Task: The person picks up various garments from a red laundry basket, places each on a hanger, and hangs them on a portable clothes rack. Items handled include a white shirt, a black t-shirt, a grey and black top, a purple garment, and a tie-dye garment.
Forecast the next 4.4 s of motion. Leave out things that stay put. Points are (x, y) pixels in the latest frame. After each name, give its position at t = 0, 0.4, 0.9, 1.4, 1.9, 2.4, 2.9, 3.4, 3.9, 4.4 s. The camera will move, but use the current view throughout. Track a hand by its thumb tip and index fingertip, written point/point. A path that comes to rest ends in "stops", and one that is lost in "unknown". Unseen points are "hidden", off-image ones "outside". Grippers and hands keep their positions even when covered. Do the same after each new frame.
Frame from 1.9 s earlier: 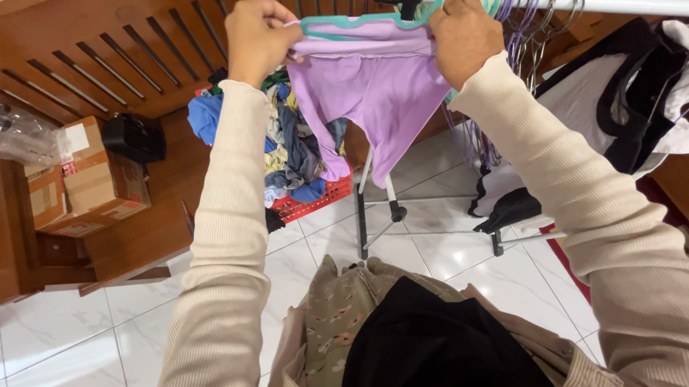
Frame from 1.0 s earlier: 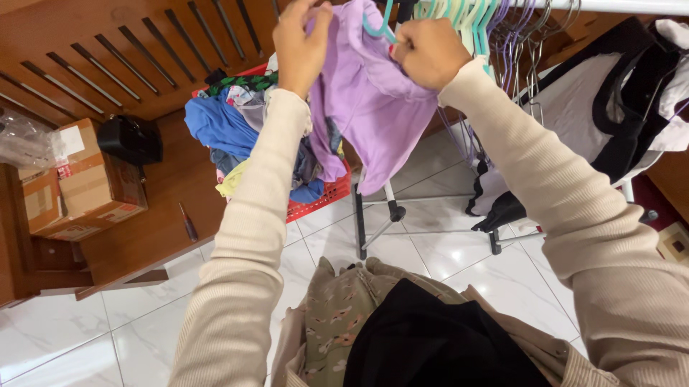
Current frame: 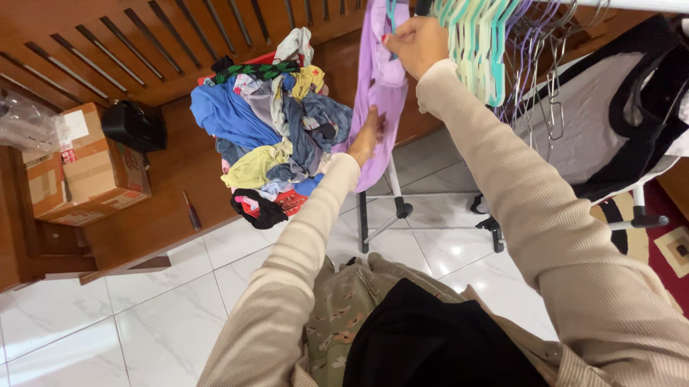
purple pants: (380, 97) (375, 97) (352, 87) stops
teal plastic hanger: (391, 19) (395, 31) (391, 40) stops
pink tie-dye shorts: (274, 189) (274, 189) (274, 189) (274, 189) (271, 194) (270, 194) (260, 161) (271, 106) (283, 107) (283, 114)
small black garment with pink patch: (256, 207) (256, 207) (256, 207) (237, 214) (242, 201) (237, 198) (205, 137) (240, 102) (225, 105) (232, 100)
left hand: (372, 110)/(384, 114) (365, 136)/(379, 144) (314, 181)/(318, 182) (272, 208)/(273, 209) (286, 214)/(281, 211) (268, 214)/(269, 209) (244, 153)/(246, 143) (249, 133)/(253, 131) (264, 91)/(267, 90) (275, 92)/(278, 85)
right hand: (385, 40)/(398, 37) (386, 51)/(399, 28) (331, 137)/(320, 130) (326, 182)/(314, 176) (306, 209)/(287, 205) (292, 201)/(290, 201) (276, 135)/(274, 134) (299, 78)/(293, 78) (293, 86)/(275, 68) (300, 121)/(283, 117)

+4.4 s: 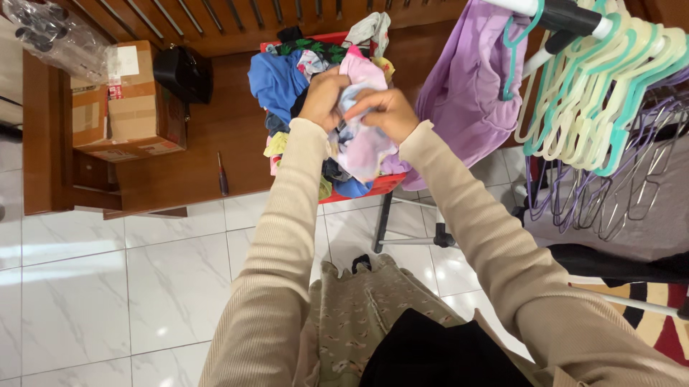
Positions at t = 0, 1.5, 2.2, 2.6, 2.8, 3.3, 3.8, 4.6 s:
pink tie-dye shorts: (362, 120) (343, 97) (387, 93) (379, 74) (378, 80) (392, 117) (399, 120) (409, 120)
white plastic hanger: hidden hidden hidden hidden hidden hidden (583, 113) (602, 128)
left hand: (347, 83)/(352, 75) (300, 37)/(275, 47) (309, 3)/outside outside outside outside (403, 3)/(394, 0) (416, 5)/(409, 2)
right hand: (370, 126)/(353, 118) (426, 42)/(448, 33) (474, 27)/(475, 13) (463, 35)/(465, 31) (460, 44)/(462, 43) (520, 54)/(521, 45) (590, 80)/(595, 86) (610, 120)/(610, 124)

